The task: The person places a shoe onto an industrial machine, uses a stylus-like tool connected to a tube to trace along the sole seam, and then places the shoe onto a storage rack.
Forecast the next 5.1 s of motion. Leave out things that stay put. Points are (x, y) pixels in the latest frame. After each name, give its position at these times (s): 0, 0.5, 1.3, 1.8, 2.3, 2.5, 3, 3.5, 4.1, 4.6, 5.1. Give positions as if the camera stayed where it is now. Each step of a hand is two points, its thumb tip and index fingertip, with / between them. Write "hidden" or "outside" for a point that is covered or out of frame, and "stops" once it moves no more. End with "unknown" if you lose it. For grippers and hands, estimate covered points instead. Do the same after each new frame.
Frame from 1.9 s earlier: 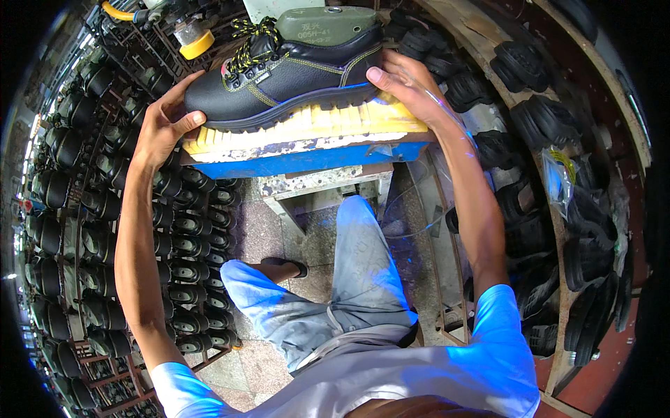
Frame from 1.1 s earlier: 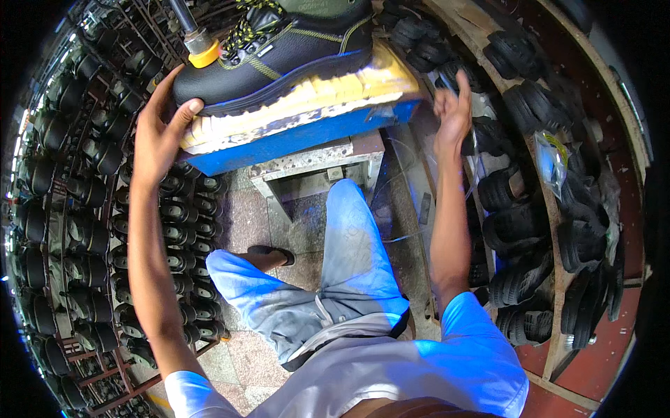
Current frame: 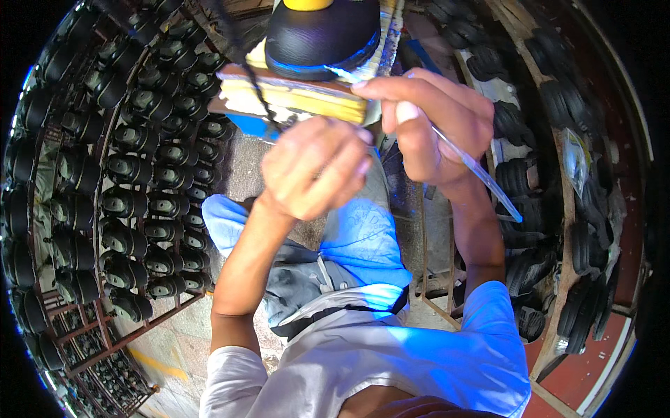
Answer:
black safety shoe upper on green last: (322, 31) (298, 8) (328, 10) (414, 14) (353, 2) (347, 13) outside outside outside (163, 277) (82, 317)
black safety shoe upper on green last: hidden hidden hidden hidden hidden hidden hidden hidden hidden (60, 241) (60, 266)
stylus marking pen with clear tube: (408, 113) (408, 40) (371, 73) (408, 69) (504, 103) (511, 122) (519, 107) (407, 65) (440, 59) (387, 8) (66, 229)
yellow and blue rotating platform: (301, 99) (303, 61) (320, 71) (345, 60) (339, 73) (330, 77) (329, 62) (346, 77) (351, 65) (328, 48) (328, 48)
black rubber shoe sole: (319, 73) (299, 20) (336, 26) (425, 24) (348, 40) (334, 48) (334, 28) (353, 34) (373, 8) outside outside
left hand: (364, 157)/(360, 138) (225, 71)/(200, 64) (212, 98)/(220, 66) (198, 51)/(212, 35) (208, 19)/(218, 17) (221, 7)/(230, 5) (200, 34)/(204, 23) outside outside (178, 294)/(138, 275) (81, 326)/(75, 307)
right hand: (399, 107)/(374, 91) (396, 25)/(371, 14) (358, 66)/(339, 47) (403, 44)/(390, 24) (491, 89)/(481, 71) (493, 100)/(488, 82) (521, 108)/(497, 61) (355, 60)/(401, 22) (374, 31)/(389, 1) outside (75, 258)/(54, 234)

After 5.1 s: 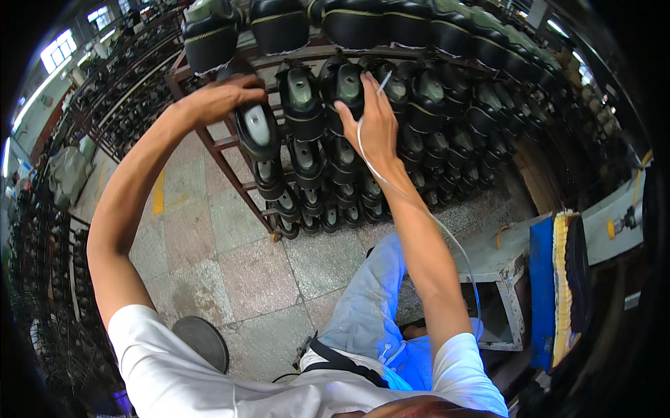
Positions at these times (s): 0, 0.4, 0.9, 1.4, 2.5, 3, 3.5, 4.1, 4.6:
black safety shoe upper on green last: (249, 104) (263, 111) hidden hidden hidden hidden hidden hidden hidden
black safety shoe upper on green last: (345, 89) (372, 119) (542, 344) (595, 287) (587, 276) stops
stylus marking pen with clear tube: (377, 94) (399, 121) (565, 362) (569, 348) (576, 347) (576, 350) (569, 356) (568, 355) (567, 361)
black rubber shoe sole: (578, 274) (578, 274) (578, 274) (567, 287) (561, 278) (559, 282) (562, 291) (565, 284) (563, 289)
left hand: (237, 103)/(260, 94) (245, 111)/(268, 84) (467, 295)/(526, 254) (563, 251)/(591, 207) (563, 228)/(581, 215) (572, 254)/(561, 219) (564, 271)/(581, 233) (571, 242)/(585, 216) (561, 267)/(585, 224)
right hand: (341, 104)/(366, 75) (367, 120)/(389, 99) (520, 372)/(556, 349) (570, 320)/(587, 303) (569, 318)/(581, 305) stops

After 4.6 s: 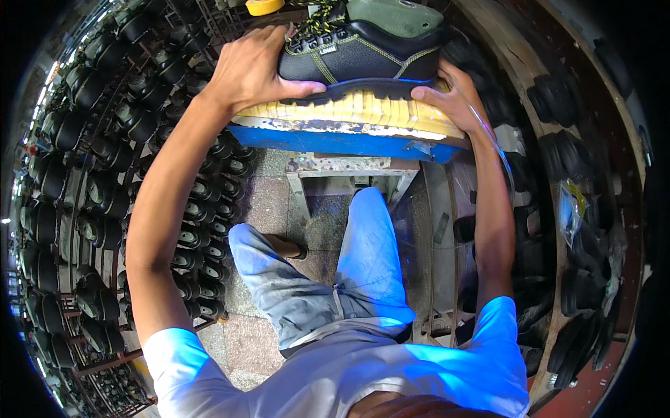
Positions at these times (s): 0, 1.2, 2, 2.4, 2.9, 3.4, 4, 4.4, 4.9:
black safety shoe upper on green last: (356, 50) (345, 50) (346, 52) (343, 64) (359, 115) (326, 116) (331, 66) (373, 97) (409, 77)
stylus marking pen with clear tube: (476, 117) (478, 120) (475, 131) (427, 182) (430, 222) (405, 185) (447, 126) (441, 173) (386, 140)
yellow and blue rotating platform: (345, 125) (348, 121) (347, 123) (361, 127) (340, 162) (310, 152) (337, 117) (373, 154) (351, 121)
black rubber shoe sole: (356, 90) (346, 87) (343, 84) (355, 96) (352, 150) (322, 145) (332, 77) (373, 114) (411, 83)
left hand: (313, 89)/(285, 27) (263, 67)/(261, 31) (259, 65)/(258, 32) (283, 104)/(247, 71) (404, 227)/(414, 215) (345, 210)/(340, 204) (248, 116)/(236, 107) (342, 185)/(347, 169) (233, 128)/(239, 102)
right hand: (411, 94)/(417, 63) (422, 74)/(414, 59) (426, 76)/(429, 63) (435, 173)/(425, 172) (430, 216)/(402, 190) (396, 174)/(365, 158) (432, 102)/(418, 89) (430, 150)/(409, 135) (374, 115)/(357, 96)

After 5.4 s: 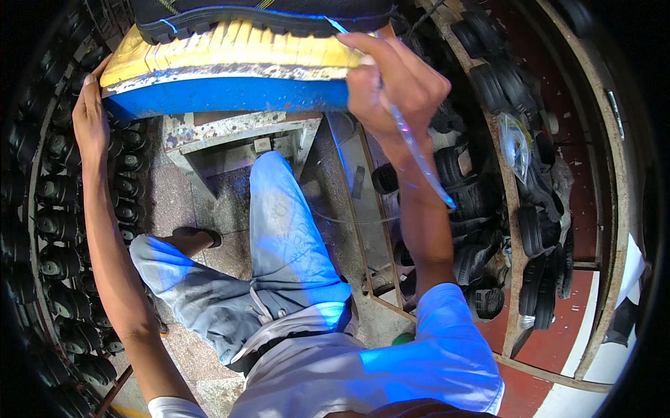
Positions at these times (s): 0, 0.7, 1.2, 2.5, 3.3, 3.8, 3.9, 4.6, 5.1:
black safety shoe upper on green last: (267, 6) (237, 14) outside (58, 342) (30, 315) hidden hidden hidden hidden
black safety shoe upper on green last: hidden hidden hidden hidden hidden (124, 357) (156, 342) outside outside
stylus marking pen with clear tube: (377, 82) (470, 131) (275, 95) (104, 111) hidden (240, 233) (347, 220) (368, 42) (369, 33)
yellow and blue rotating platform: (241, 71) (229, 91) (183, 109) (219, 69) stops
black rubber shoe sole: (262, 20) (229, 63) (198, 57) (227, 2) (227, 2) (227, 2) (227, 2) (224, 28) (220, 32)
left hand: (90, 75)/(107, 59) (122, 25)/(133, 17) (128, 172)/(119, 151) (87, 329)/(41, 306) unknown
right hand: (373, 60)/(352, 37) (448, 106)/(433, 89) (225, 88)/(254, 40) (56, 107)/(60, 92) unknown

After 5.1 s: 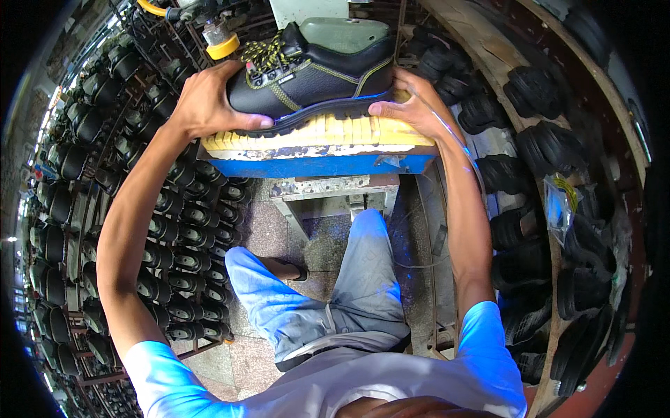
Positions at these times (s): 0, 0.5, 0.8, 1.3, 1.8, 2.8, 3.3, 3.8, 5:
black safety shoe upper on green last: (312, 73) (301, 74) (305, 75) (315, 75) (307, 74) (310, 80) (280, 133) (328, 130) (351, 89)
stylus marking pen with clear tube: (434, 113) (445, 108) (453, 112) (450, 113) (452, 122) (452, 130) (419, 182) (380, 223) (408, 181)
yellow and blue rotating platform: (319, 148) (313, 146) (311, 146) (311, 146) (322, 144) (322, 146) (315, 162) (325, 181) (354, 156)
black rubber shoe sole: (319, 113) (312, 114) (317, 112) (323, 108) (319, 110) (315, 109) (311, 147) (338, 158) (352, 104)
left hand: (264, 124)/(241, 67) (230, 110)/(236, 66) (233, 105)/(251, 65) (270, 69)/(243, 76) (240, 101)/(235, 74) (233, 107)/(229, 77) (271, 204)/(259, 184) (379, 241)/(385, 226) (289, 138)/(279, 125)
right hand: (370, 113)/(377, 72) (379, 106)/(388, 78) (382, 104)/(391, 77) (381, 103)/(390, 74) (388, 87)/(396, 66) (397, 85)/(407, 65) (431, 183)/(419, 170) (375, 220)/(354, 200) (399, 161)/(377, 147)

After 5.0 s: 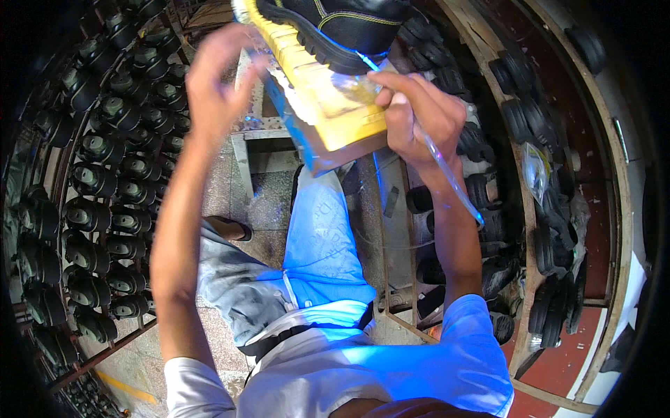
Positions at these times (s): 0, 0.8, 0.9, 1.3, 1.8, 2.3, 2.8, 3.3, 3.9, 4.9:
black safety shoe upper on green last: (345, 23) (383, 32) (392, 36) (360, 7) stops
stylus marking pen with clear tube: (410, 115) (349, 81) (366, 84) (316, 230) (376, 319) (413, 286) (461, 253) (411, 205) (392, 204) (436, 226)
yellow and blue rotating platform: (325, 99) (310, 77) stops
black rubber shoe sole: (325, 50) (379, 43) (386, 45) (244, 28) stops
thin blue pen refill: hidden hidden hidden hidden hidden hidden (524, 190) (393, 204) (373, 202) (418, 199)
left hand: (268, 61)/(257, 46) (174, 60)/(186, 47) (177, 60)/(188, 46) (281, 191)/(304, 188) (333, 181)/(340, 183) (472, 169)/(482, 160) (516, 191)/(519, 183) (384, 208)/(385, 193) (367, 205)/(372, 175) (192, 58)/(188, 44)
right hand: (403, 93)/(379, 76) (341, 57)/(329, 35) (363, 63)/(354, 40) (306, 219)/(307, 208) (357, 309)/(361, 292) (399, 270)/(400, 260) (455, 248)/(460, 233) (413, 209)/(405, 196) (380, 205)/(375, 198) (445, 236)/(428, 214)

